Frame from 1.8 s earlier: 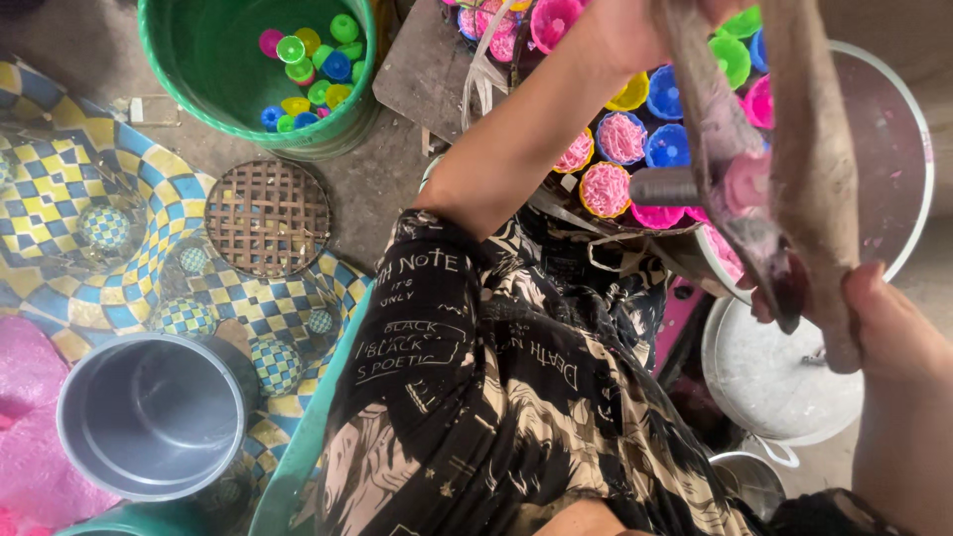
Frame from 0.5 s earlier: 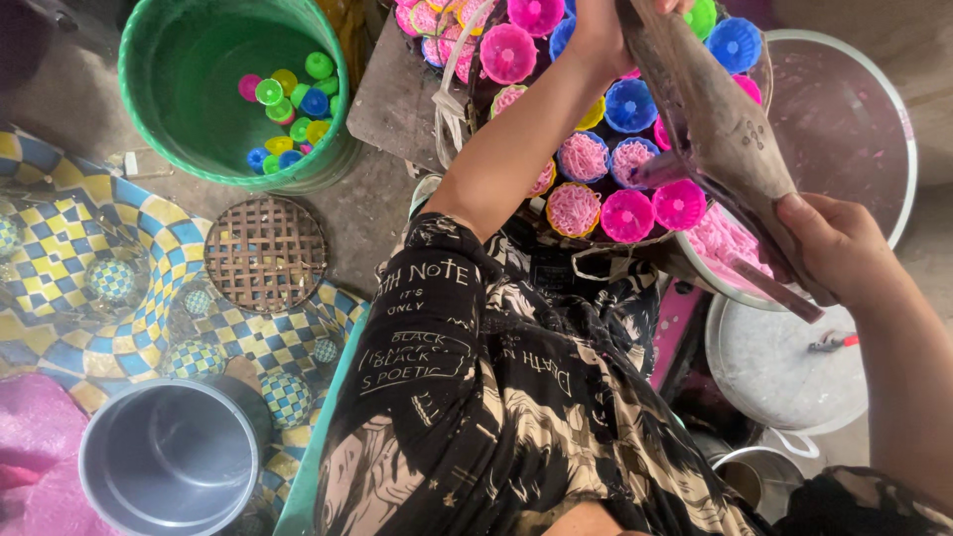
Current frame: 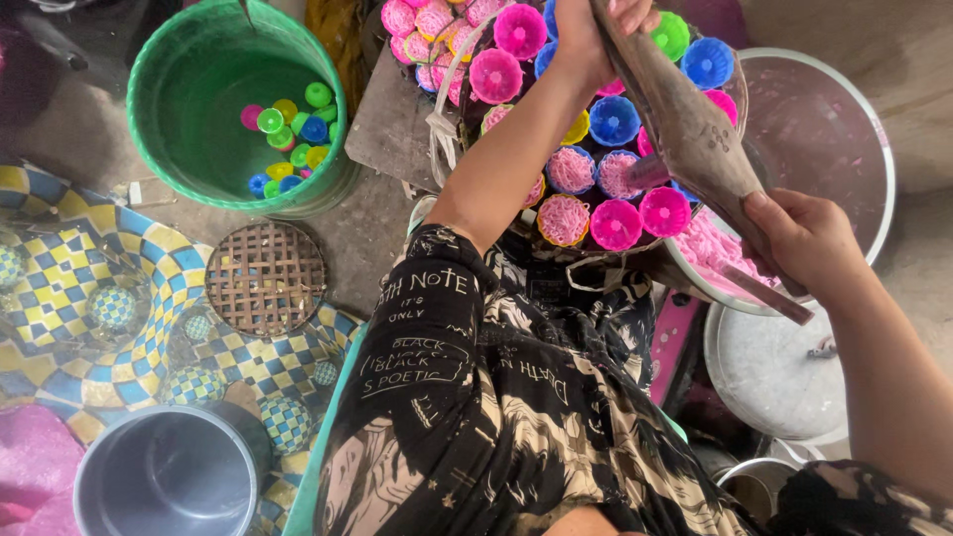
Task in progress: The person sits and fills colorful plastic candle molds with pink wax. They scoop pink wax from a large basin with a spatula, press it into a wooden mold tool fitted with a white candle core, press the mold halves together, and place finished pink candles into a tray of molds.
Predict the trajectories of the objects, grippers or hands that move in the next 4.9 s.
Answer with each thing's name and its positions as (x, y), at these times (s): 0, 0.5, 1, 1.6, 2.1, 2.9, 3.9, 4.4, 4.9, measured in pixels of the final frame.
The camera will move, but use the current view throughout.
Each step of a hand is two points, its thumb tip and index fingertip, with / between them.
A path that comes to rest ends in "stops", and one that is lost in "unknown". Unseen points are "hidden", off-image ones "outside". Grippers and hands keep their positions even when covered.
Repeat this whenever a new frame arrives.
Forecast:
wooden press half with metal barrel: (666, 161) (692, 129) (755, 268) (651, 249) (578, 215) (558, 208) (587, 227) (571, 231) (636, 236)
wooden press half with white plunger: (697, 134) (742, 121) (851, 214) (880, 385) (784, 240) (667, 258) (674, 274) (632, 279) (626, 178)
long spatula with wooden handle: (756, 289) hidden hidden hidden hidden (777, 296) (734, 268) (752, 275) (755, 281)
right hand: (754, 197)/(742, 216) (760, 200)/(731, 212) (789, 217)/(891, 167) (872, 326)/(913, 313) (861, 302)/(885, 274) (811, 306)/(807, 309) (733, 276)/(744, 271) (767, 290)/(778, 282) (805, 317)/(781, 292)

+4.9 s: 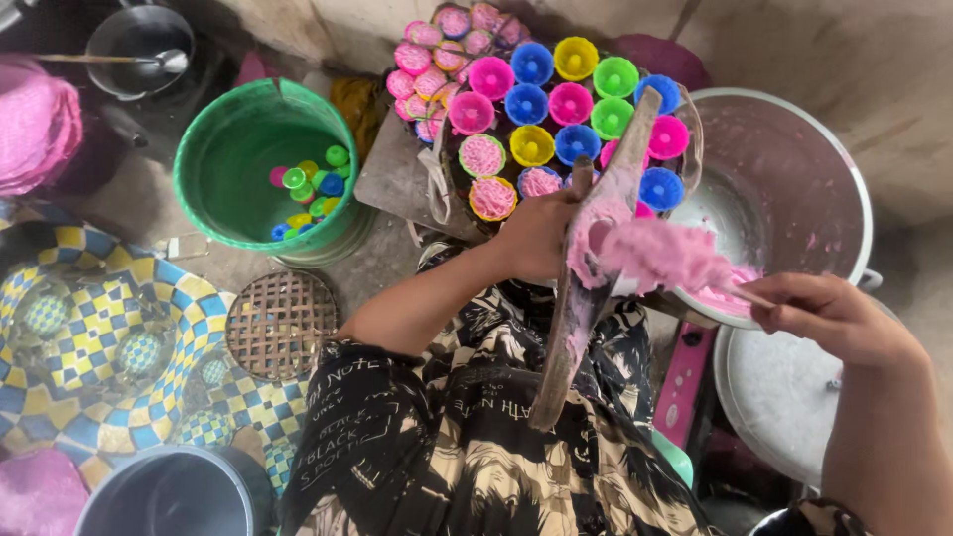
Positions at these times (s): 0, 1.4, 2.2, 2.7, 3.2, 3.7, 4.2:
wooden press half with metal barrel: (599, 238) (570, 231) (542, 217) (552, 226) (589, 217) (587, 207) (584, 189)
wooden press half with white plunger: (584, 186) (541, 178) (562, 279) (575, 275) (617, 280) (613, 273) (602, 266)
long spatula with wooden handle: (730, 287) (687, 269) (697, 239) (687, 271) (640, 264) (681, 272) (669, 251)
left hand: (593, 262)/(593, 225) (563, 252)/(559, 215) (540, 234)/(539, 201) (547, 238)/(546, 210) (581, 232)/(581, 209) (581, 215)/(579, 192) (578, 205)/(579, 161)
right hand: (779, 315)/(753, 293) (672, 277)/(676, 251) (735, 271)/(749, 232) (692, 272)/(661, 244) (659, 298)/(666, 275) (695, 293)/(714, 287) (686, 271)/(707, 257)

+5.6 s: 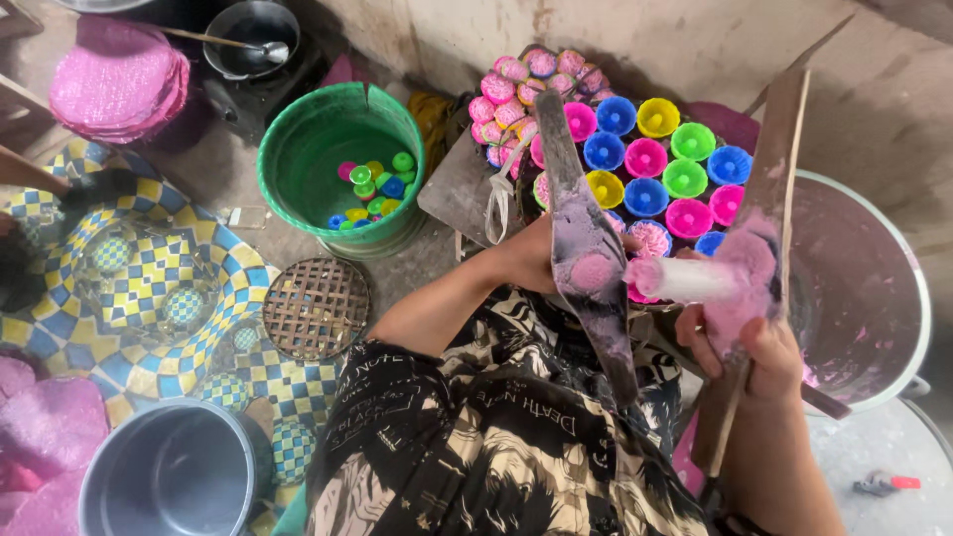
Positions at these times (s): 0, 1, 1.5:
wooden press half with metal barrel: (590, 268) (657, 247) (755, 332)
wooden press half with white plunger: (744, 280) (740, 254) (891, 344)
left hand: (598, 292)/(624, 253) (645, 277)/(672, 234) (802, 188)/(879, 121)
right hand: (756, 327)/(742, 252) (749, 359)/(694, 290) outside/(748, 416)

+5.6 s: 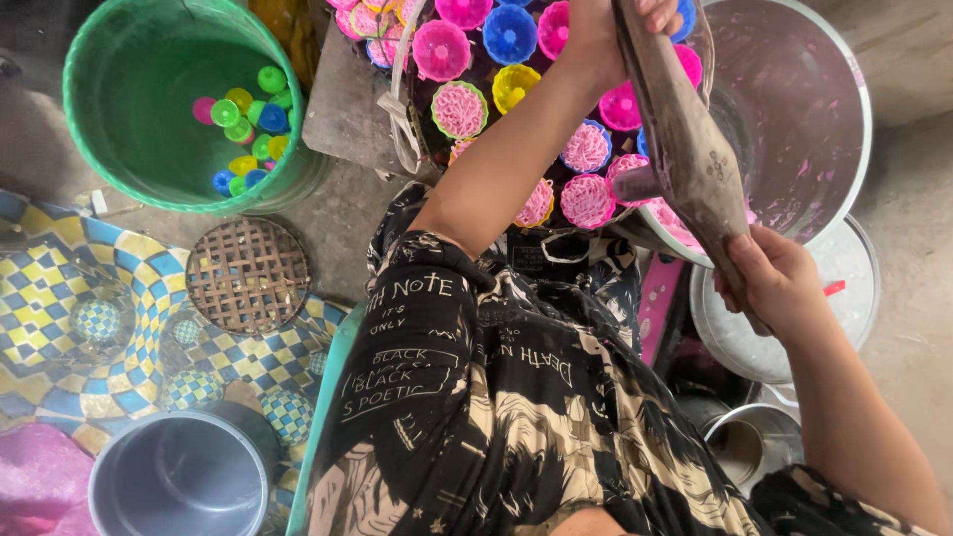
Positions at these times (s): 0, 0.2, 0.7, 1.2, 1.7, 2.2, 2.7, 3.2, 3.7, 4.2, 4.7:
wooden press half with metal barrel: (652, 176) (687, 150) (517, 192) (463, 244) (636, 209) (738, 273) (565, 177) (509, 137) (520, 128) (561, 130) (536, 147)
wooden press half with white plunger: (697, 156) (743, 139) (539, 170) (413, 192) (677, 174) (829, 385) (912, 322) (723, 156) (692, 173) (717, 176) (689, 187)
long spatula with wooden handle: hidden (736, 258) (736, 258) (736, 258) (736, 258) (736, 258) (736, 258) (749, 253) (719, 249) (697, 251) (673, 210)
right hand: (738, 237)/(721, 250) (762, 227)/(734, 237) (633, 221)/(635, 218) (596, 207)/(597, 216) (745, 175)/(815, 97) (730, 361)/(766, 331) outside (694, 213)/(721, 191) (702, 237)/(701, 238) (669, 235)/(669, 227) (653, 197)/(651, 196)

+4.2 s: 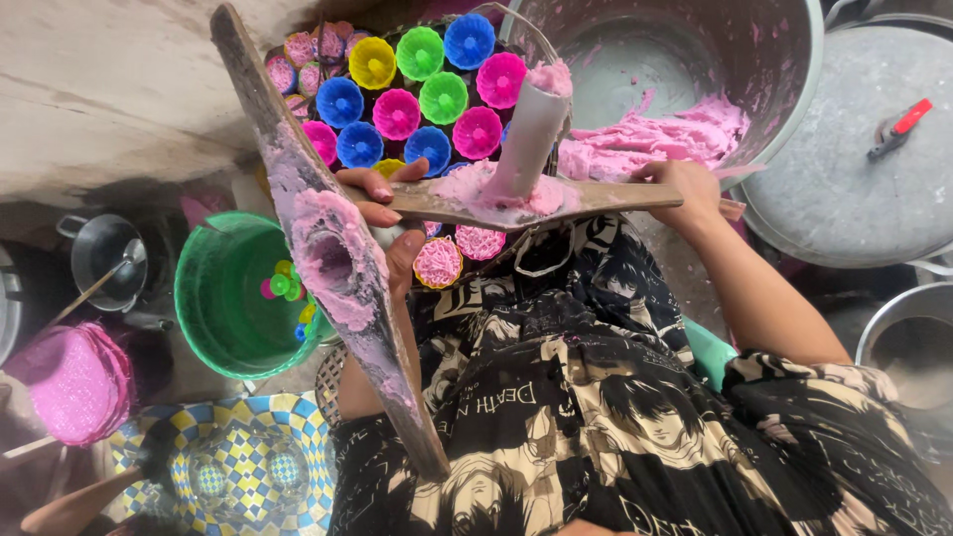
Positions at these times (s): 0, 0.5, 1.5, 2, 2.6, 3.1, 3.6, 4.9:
wooden press half with metal barrel: (331, 259) (313, 287) (351, 281) (566, 220) (539, 172) (588, 195) (528, 169) (515, 173)
wooden press half with white plunger: (509, 194) (486, 221) (492, 254) (538, 267) (538, 231) (573, 263) stops
long spatula with wooden handle: (677, 191) (640, 160) (727, 154) (721, 182) (693, 230) (741, 196) (700, 162) (698, 155)
left hand: (429, 234)/(391, 221) (409, 256)/(371, 245) (426, 260)/(392, 233) (557, 235)/(548, 202) (528, 190)/(518, 175) (569, 206)/(556, 181) (534, 186)/(496, 123) (539, 201)/(537, 160)
right hand: (644, 189)/(641, 181) (616, 159)/(616, 158) (751, 180)/(759, 160) (771, 178)/(744, 152) (769, 227)/(755, 169) (686, 219)/(706, 190) (736, 164)/(773, 142) (697, 154)/(726, 124)

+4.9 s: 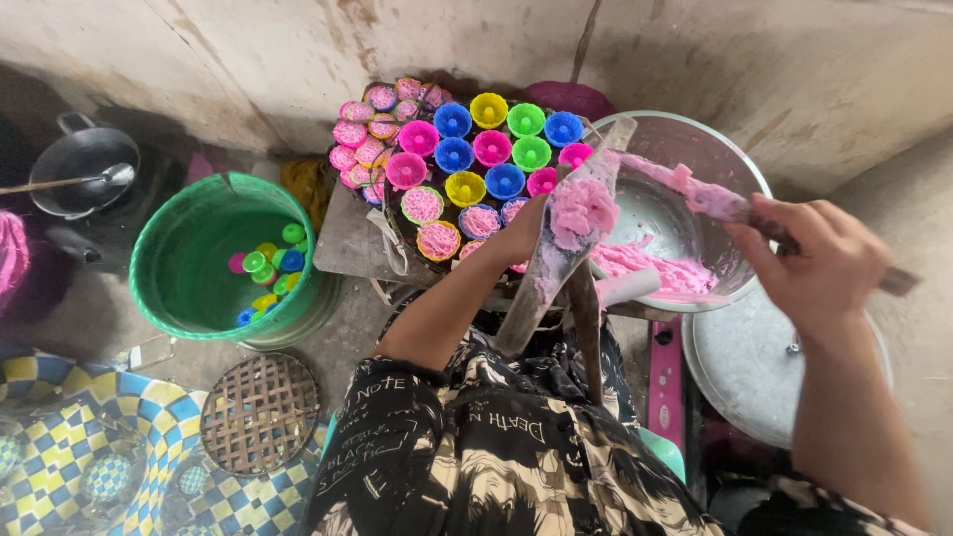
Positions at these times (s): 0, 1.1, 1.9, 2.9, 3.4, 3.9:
wooden press half with metal barrel: (573, 216) (604, 246) (613, 231) (575, 220) (504, 202) (405, 165)
wooden press half with white plunger: (590, 298) (574, 299) (591, 276) (586, 298) (563, 277) (551, 255)
long spatula with wooden handle: (740, 213) (733, 255) (709, 253) (695, 251) (720, 243) (668, 281)
left hand: (585, 241)/(591, 215) (590, 255)/(585, 240) (597, 234)/(596, 214) (573, 239)/(568, 218) (532, 224)/(540, 198) (460, 206)/(459, 175)
right hand: (734, 219)/(759, 203) (667, 254)/(665, 249) (713, 271)/(736, 267) (694, 264)/(711, 247) (715, 257)/(723, 251) (631, 250)/(542, 269)

